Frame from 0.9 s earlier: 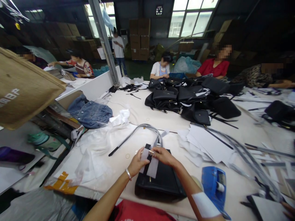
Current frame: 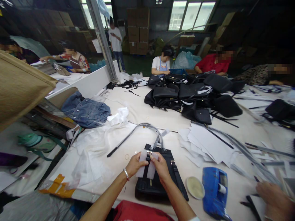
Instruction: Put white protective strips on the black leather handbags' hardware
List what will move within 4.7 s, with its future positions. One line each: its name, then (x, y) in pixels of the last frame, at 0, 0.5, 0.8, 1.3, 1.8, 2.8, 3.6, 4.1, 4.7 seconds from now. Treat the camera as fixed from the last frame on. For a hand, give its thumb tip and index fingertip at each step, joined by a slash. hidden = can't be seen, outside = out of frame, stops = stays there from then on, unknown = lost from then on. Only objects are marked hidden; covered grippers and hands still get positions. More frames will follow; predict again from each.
black leather handbag with wrapped handles: (159, 175) (160, 176) (160, 177) (160, 177) (159, 178) (160, 175) (165, 178) (166, 182) (169, 182)
white protective strip: (147, 165) (147, 164) (146, 164) (148, 165) (148, 163) (156, 164) (160, 169) stops
left hand: (148, 163)/(148, 156) (148, 162)/(147, 155) (148, 162)/(148, 154) (148, 161)/(149, 154) (151, 161)/(153, 160) (153, 167)/(155, 165) (160, 168)/(159, 164) (163, 170)/(160, 171) (165, 170)/(162, 170)
right hand: (152, 156)/(151, 155) (151, 154)/(151, 152) (150, 154)/(149, 152) (159, 155)/(153, 151) (150, 157)/(148, 158) (157, 161)/(158, 163) (164, 167)/(162, 163) (218, 196)/(212, 186) (237, 220)/outside

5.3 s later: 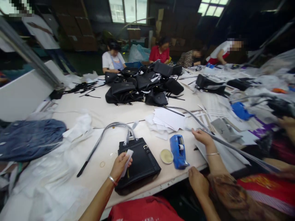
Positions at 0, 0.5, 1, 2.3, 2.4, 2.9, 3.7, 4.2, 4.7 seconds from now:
black leather handbag with wrapped handles: (137, 165) (132, 164) (132, 159) (133, 163) (132, 163) (134, 163) (139, 164) stops
white protective strip: (127, 159) (125, 156) (124, 154) (119, 160) (119, 161) (118, 161) (124, 161) stops
left hand: (130, 155)/(131, 157) (127, 155)/(128, 156) (125, 152)/(126, 154) (119, 160)/(125, 160) (117, 160)/(124, 159) (118, 162)/(125, 161) (126, 162)/(128, 161) stops
right hand: (190, 170)/(189, 173) (131, 154)/(128, 156) (130, 151)/(129, 145) (123, 161)/(123, 159) (122, 161)/(123, 158) (124, 163)/(123, 160) (125, 167)/(125, 161) (188, 156)/(189, 157) (189, 165)/(188, 170)

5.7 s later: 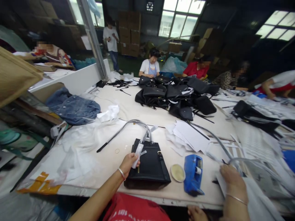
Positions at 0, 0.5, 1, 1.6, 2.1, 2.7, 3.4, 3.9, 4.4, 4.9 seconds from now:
black leather handbag with wrapped handles: (147, 165) (148, 163) (149, 160) (150, 158) (150, 161) (152, 158) (159, 148) (161, 152) (159, 157) (158, 158)
left hand: (142, 154)/(141, 157) (143, 157)/(144, 156) (143, 154)/(144, 155) (142, 152)/(143, 155) (140, 152)/(140, 155) (162, 151)/(158, 153) (170, 154)/(164, 150) (172, 149)/(169, 148) (172, 148)/(172, 149) (169, 152)/(170, 149)
right hand: (190, 197)/(192, 204) (146, 157)/(142, 157) (144, 154)/(145, 146) (144, 155)/(140, 149) (164, 156)/(164, 151) (181, 149)/(179, 148) (177, 156)/(179, 147) (179, 152)/(178, 151) (179, 151)/(175, 146) (174, 153)/(170, 148)

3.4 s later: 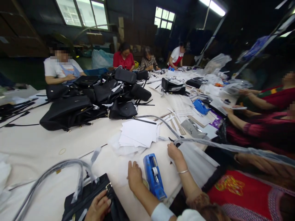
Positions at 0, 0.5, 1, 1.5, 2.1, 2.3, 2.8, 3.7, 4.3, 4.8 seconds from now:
black leather handbag with wrapped handles: (92, 204) outside outside outside outside outside outside outside outside outside
white protective strip: (124, 175) (123, 174) (113, 191) (104, 204) (103, 205) (102, 207) (101, 214) (100, 217) (102, 217) (100, 220)
left hand: (112, 198)/(107, 193) (104, 199)/(107, 191) (103, 198)/(108, 194) (102, 209)/(105, 198) (100, 205)/(102, 209) (99, 206)/(103, 205) (98, 200)/(93, 191) (95, 202)/(101, 195) (96, 202)/(104, 195) (99, 201)/(107, 193)
right hand: (132, 174)/(131, 162) (130, 173)/(129, 170) (118, 189)/(115, 179) (110, 202)/(106, 192) (109, 205)/(106, 194) (108, 208)/(105, 195) (108, 211)/(104, 198) (109, 209)/(101, 200) (110, 208)/(106, 200) unknown

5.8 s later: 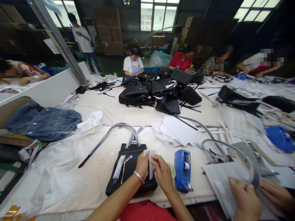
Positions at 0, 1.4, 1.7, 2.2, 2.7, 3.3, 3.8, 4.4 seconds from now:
black leather handbag with wrapped handles: (132, 170) (127, 174) (131, 174) (136, 174) (134, 175) (134, 176) stops
white protective strip: (150, 163) (150, 164) (155, 164) (164, 163) (165, 163) (163, 164) (160, 165) (160, 165)
left hand: (151, 151)/(153, 152) (152, 158)/(155, 160) (157, 158)/(157, 160) (162, 164)/(164, 163) (165, 170)/(169, 165) (166, 166)/(162, 165) stops
right hand: (154, 162)/(151, 158) (154, 155)/(154, 154) (159, 158)/(159, 160) (164, 158)/(165, 161) (166, 160)/(165, 162) (172, 168)/(170, 162) (190, 183)/(193, 191) (192, 196)/(193, 201)

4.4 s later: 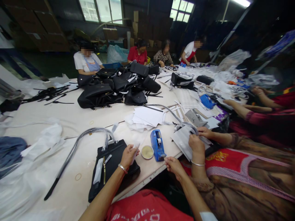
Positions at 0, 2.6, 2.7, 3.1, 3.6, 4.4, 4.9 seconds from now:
black leather handbag with wrapped handles: (112, 170) (111, 150) (111, 152) (110, 171) stops
white protective strip: (135, 149) (133, 144) (134, 145) (132, 156) (129, 154) (129, 156) (134, 152)
left hand: (139, 147)/(137, 148) (137, 148)/(135, 148) (135, 148)/(135, 147) (134, 149)/(135, 147) (128, 153)/(132, 154) (133, 153)/(133, 155) (136, 155)/(136, 150)

